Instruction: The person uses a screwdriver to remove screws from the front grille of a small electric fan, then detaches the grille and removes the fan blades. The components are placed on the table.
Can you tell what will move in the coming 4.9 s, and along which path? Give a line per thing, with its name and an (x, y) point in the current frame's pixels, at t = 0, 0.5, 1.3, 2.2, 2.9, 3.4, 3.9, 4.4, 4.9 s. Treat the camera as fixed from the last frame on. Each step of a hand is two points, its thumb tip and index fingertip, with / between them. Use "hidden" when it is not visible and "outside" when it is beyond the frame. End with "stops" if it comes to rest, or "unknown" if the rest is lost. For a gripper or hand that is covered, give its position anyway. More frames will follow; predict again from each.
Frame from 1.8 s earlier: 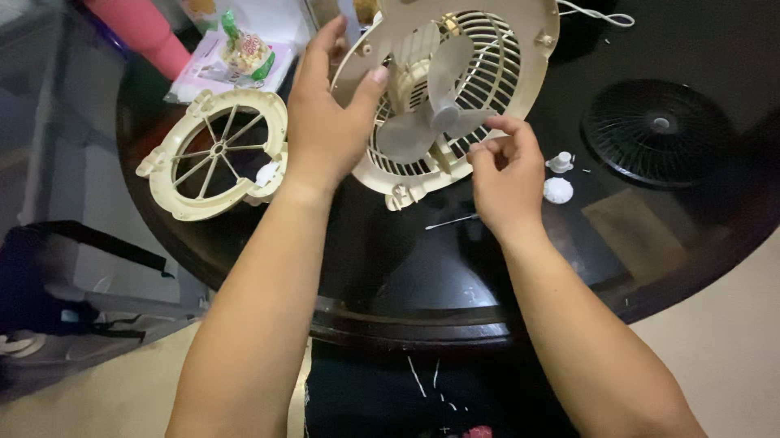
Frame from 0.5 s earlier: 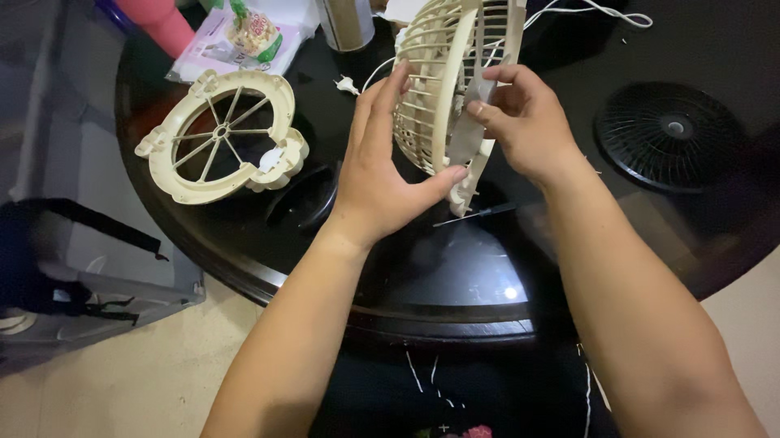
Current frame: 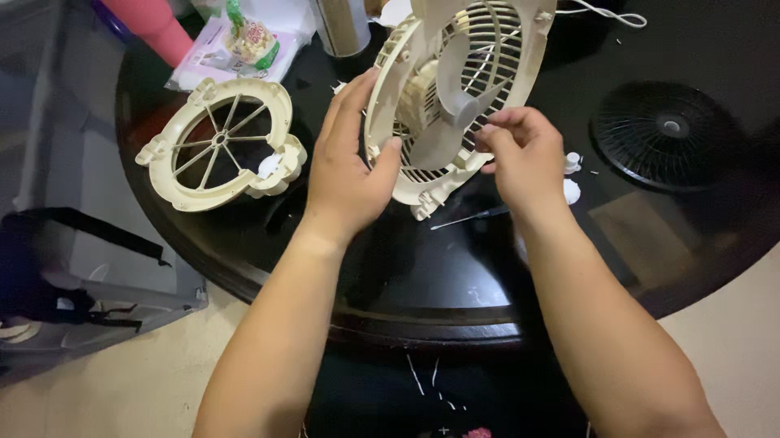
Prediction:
cream fan housing with motor: (448, 88) (450, 81) (457, 76) (447, 69) (454, 69) (450, 75) (452, 81) (452, 81) (443, 79)
translucent gray fan blade: (458, 107) (455, 110) (452, 98) (434, 91) (434, 113) (450, 164) (507, 192) (664, 149) (694, 95)
left hand: (392, 144)/(375, 71) (367, 115)/(338, 56) (411, 69)/outside (386, 68)/outside (406, 68)/outside (401, 70)/outside (386, 101)/(356, 30) (345, 188)/(311, 146) (365, 135)/(356, 124)
right hand: (491, 130)/(493, 120) (470, 111)/(452, 127) (417, 106)/(445, 105) (418, 121)/(423, 103) (408, 156)/(406, 142) (452, 198)/(449, 175) (511, 224)/(515, 194) (675, 183)/(686, 155) (677, 108)/(693, 88)

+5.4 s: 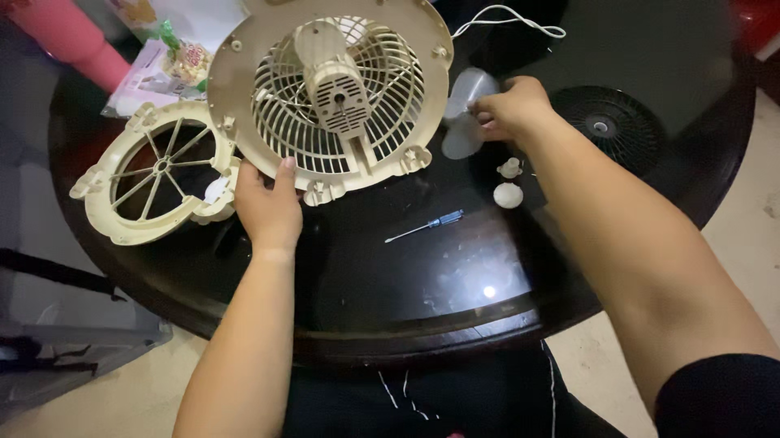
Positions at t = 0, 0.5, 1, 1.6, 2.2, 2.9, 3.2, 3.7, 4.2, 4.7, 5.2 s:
cream fan housing with motor: (334, 88) (337, 87) (337, 88) (327, 102) (340, 125) (331, 116) (298, 119) (313, 119) (315, 121) (324, 126) (364, 123)
translucent gray fan blade: (478, 112) (461, 114) stops
blue-handled screwdriver: (427, 226) (427, 226) (427, 226) (427, 226) (416, 230) (391, 141) (340, 119) (321, 109) (303, 96) (322, 94) (337, 119)
left hand: (289, 160)/(279, 156) (300, 176)/(282, 167) (302, 177)/(285, 165) (307, 191)/(289, 174) (316, 217)/(296, 200) (303, 210)/(291, 200) (291, 210)/(282, 200) (299, 213)/(287, 201) (299, 214)/(287, 200) (312, 222)/(298, 208) (290, 235)/(279, 221)
right hand: (480, 104)/(512, 77) (544, 176)/(548, 167) (535, 164)/(536, 155) (568, 135)/(568, 133) (438, 234)/(434, 217) (417, 153)/(420, 140) (365, 122)/(371, 109) (356, 112)/(361, 101) (340, 97)/(348, 88) (351, 97)/(360, 88) (393, 120)/(396, 100)

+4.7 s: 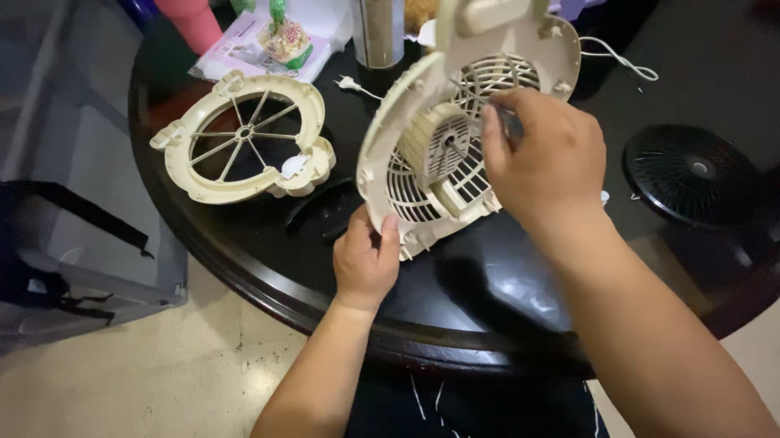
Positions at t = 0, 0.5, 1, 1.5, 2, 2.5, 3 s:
cream fan housing with motor: (457, 134) (492, 138) (498, 129) (482, 162) stops
blue-handled screwdriver: (492, 106) (496, 130) (500, 152) (476, 155) (462, 136) (460, 127) (465, 133)
left hand: (394, 220)/(380, 204) (388, 230)/(379, 214) (472, 154)/(410, 92) (448, 121)/(452, 86) (439, 151)/(445, 93) (439, 142)/(445, 88) (446, 144)/(450, 87)
right hand: (487, 113)/(496, 106) (517, 141)/(521, 123) (502, 157)/(505, 139) (491, 170)/(496, 156) (507, 139)/(505, 161) (498, 143)/(510, 160) (498, 152)/(511, 164)

